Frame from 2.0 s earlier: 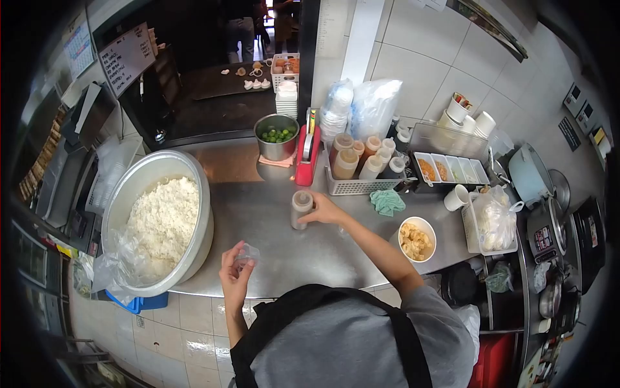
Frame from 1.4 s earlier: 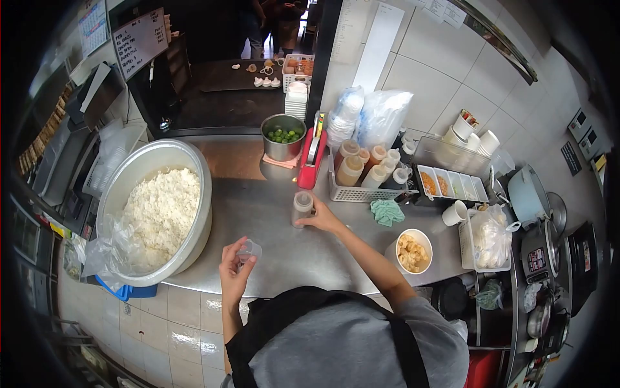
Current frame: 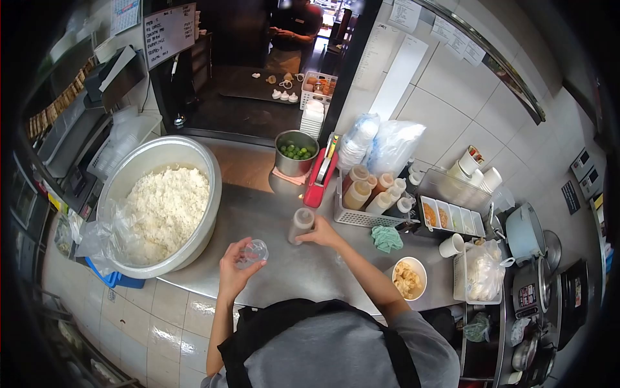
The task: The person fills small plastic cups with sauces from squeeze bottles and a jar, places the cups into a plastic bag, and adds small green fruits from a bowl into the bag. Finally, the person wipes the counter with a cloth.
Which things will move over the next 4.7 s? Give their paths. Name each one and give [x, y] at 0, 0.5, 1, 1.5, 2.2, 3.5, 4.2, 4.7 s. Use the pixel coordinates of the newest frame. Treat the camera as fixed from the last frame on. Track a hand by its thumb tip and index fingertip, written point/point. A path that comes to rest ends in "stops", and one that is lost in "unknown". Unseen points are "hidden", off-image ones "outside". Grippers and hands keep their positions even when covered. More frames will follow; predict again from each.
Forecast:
squeeze bottle of brown sauce: [301, 226] [297, 219] [297, 217] [308, 226] [304, 225] [304, 234] [382, 166] [376, 187]
small lidded plastic cup for brown sauce: [255, 251] [266, 235] [265, 236] [257, 235] [266, 242] [277, 237] [284, 247] [284, 247]
left hand: [263, 263]/[251, 241] [272, 248]/[261, 228] [273, 247]/[261, 227] [265, 246]/[251, 225] [273, 253]/[262, 232] [282, 248]/[273, 228] [275, 254]/[268, 235] [249, 262]/[244, 251]
right hand: [297, 238]/[297, 212] [298, 220]/[286, 211] [296, 217]/[285, 209] [301, 238]/[303, 211] [305, 228]/[288, 217] [308, 248]/[301, 224] [377, 174]/[394, 153] [375, 194]/[384, 177]

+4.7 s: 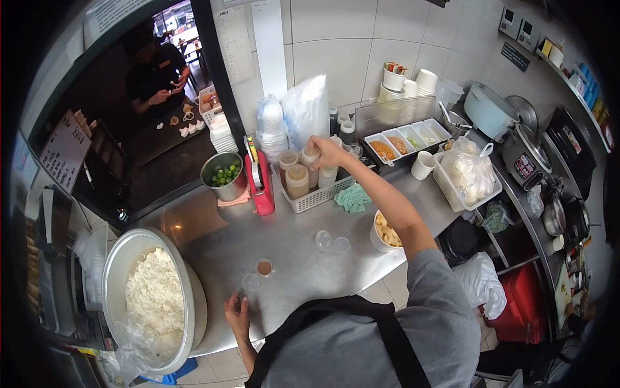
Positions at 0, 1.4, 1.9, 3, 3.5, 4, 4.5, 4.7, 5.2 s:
small lidded plastic cup for orange sauce: [323, 240] [323, 240] [323, 240] hidden [282, 269] [240, 292] [241, 288] [244, 284] [259, 263]
squeeze bottle of orange sauce: hidden hidden hidden hidden [351, 121] [317, 242] [318, 245] [310, 245] [296, 229]
left hand: [245, 300]/[236, 293] [257, 265]/[258, 266] [260, 265]/[259, 265] [320, 248]/[332, 236] [288, 277]/[281, 261] [251, 301]/[236, 290] [244, 294]/[227, 276] [248, 291]/[233, 273] [271, 276]/[253, 256]
right hand: [312, 169]/[312, 148] [265, 274]/[262, 262] [264, 263]/[265, 263] [339, 154]/[329, 140] [363, 103]/[373, 83] [320, 212]/[305, 224] [315, 217]/[304, 230] [309, 216]/[300, 225] [292, 233]/[295, 212]

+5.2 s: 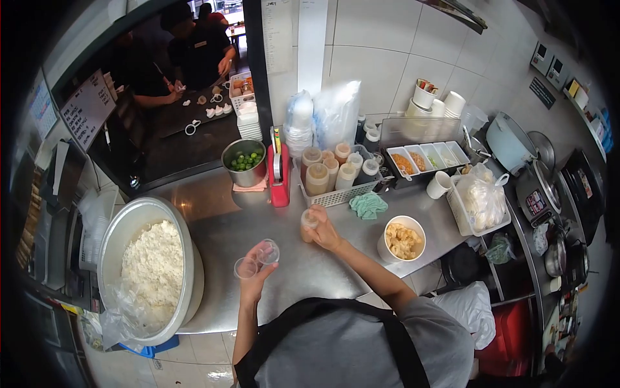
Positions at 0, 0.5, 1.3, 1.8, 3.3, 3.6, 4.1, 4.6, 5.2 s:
small lidded plastic cup for orange sauce: [266, 252] [270, 243] [272, 241] [273, 241] [281, 243] [287, 242] [291, 256] [290, 262] [291, 262]
squeeze bottle of orange sauce: [309, 225] [304, 222] [298, 208] [300, 208] [370, 141] hidden hidden hidden hidden
left hand: [276, 267]/[262, 243] [275, 253]/[264, 235] [280, 249]/[267, 233] [280, 248]/[268, 233] [292, 257]/[279, 233] [295, 256]/[284, 233] [295, 266]/[290, 243] [275, 256]/[288, 263] [285, 255]/[287, 263]
right hand: [304, 228]/[311, 208] [302, 231]/[290, 218] [292, 218]/[282, 213] [293, 216]/[285, 212] [360, 153]/[363, 137] [366, 151]/[362, 145] [302, 244]/[297, 253] [299, 251]/[294, 259] [288, 256]/[285, 257]

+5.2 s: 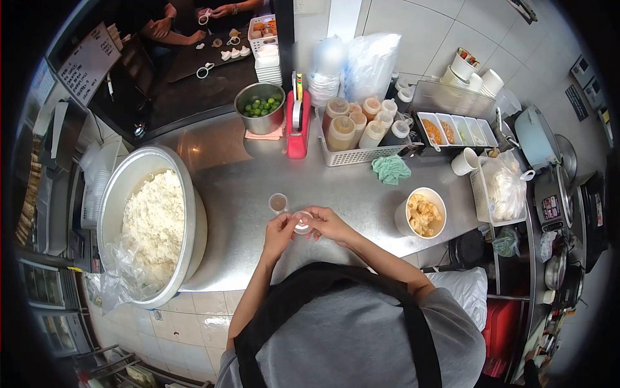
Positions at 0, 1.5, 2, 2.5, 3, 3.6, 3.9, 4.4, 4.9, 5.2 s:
small lidded plastic cup for orange sauce: [302, 222] [278, 202] stops
white paper bowl of fried food: [424, 213] [372, 201] [363, 197] stops
empty white paper tub: hidden hidden [492, 85] [479, 80] [486, 72] [505, 186] [500, 291] outside outside outside
left hand: [297, 216]/[299, 224] [284, 192]/[283, 185] [390, 177]/[392, 172] [421, 174]/[424, 168] [434, 174]/[434, 170] [487, 210]/[493, 198] [486, 294]/[489, 290] unknown
right hand: [301, 217]/[297, 218] [397, 189]/[389, 184] [419, 158]/[420, 156] [479, 80]/[480, 79] [488, 70]/[488, 70] [506, 199]/[506, 192] [484, 304]/[484, 298] outside outside outside

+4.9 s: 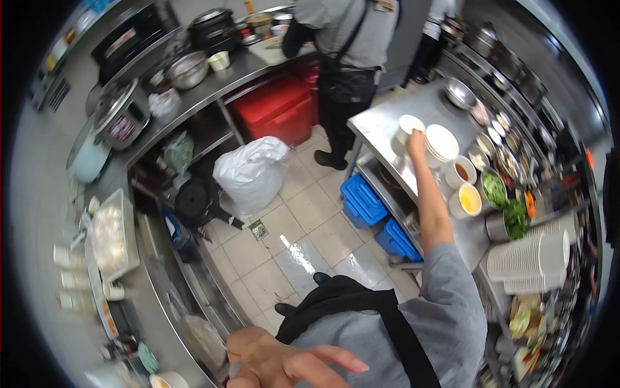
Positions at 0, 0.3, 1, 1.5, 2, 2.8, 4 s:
right hand: [412, 136]/[412, 132] [382, 139]/[387, 128] [179, 364]/[175, 360] [151, 384]/[152, 381] unknown

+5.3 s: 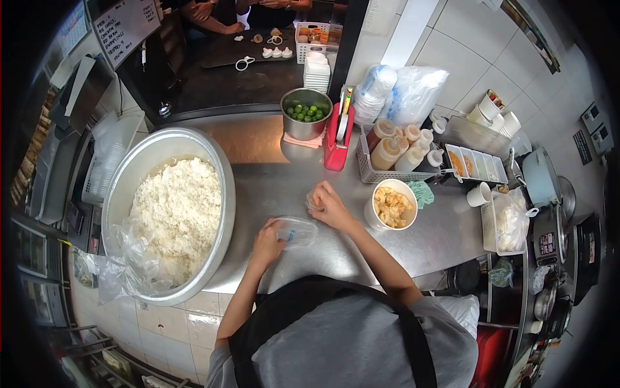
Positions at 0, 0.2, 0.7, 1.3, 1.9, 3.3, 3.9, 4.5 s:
small lidded plastic cup for orange sauce: [314, 201] [308, 219] [307, 221] [306, 223] hidden hidden hidden hidden
small clear plastic bag: [294, 234] [296, 225] [306, 222] [306, 224] [298, 219] [310, 214] [310, 206] [312, 209]
small green citrus fruits: hidden hidden hidden hidden [300, 229] hidden hidden [319, 224]
left hand: [282, 239]/[283, 226] [300, 234]/[301, 216] [304, 231]/[307, 208] [299, 234]/[299, 209] [298, 233]/[301, 206] [327, 230]/[322, 214] [322, 232]/[317, 218] [330, 231]/[324, 215]
right hand: [312, 213]/[320, 201] [307, 231]/[315, 218] [313, 231]/[313, 226] [310, 112]/[307, 111] [303, 228]/[299, 223] [323, 190]/[323, 176] [304, 234]/[306, 221] [337, 220]/[330, 197]

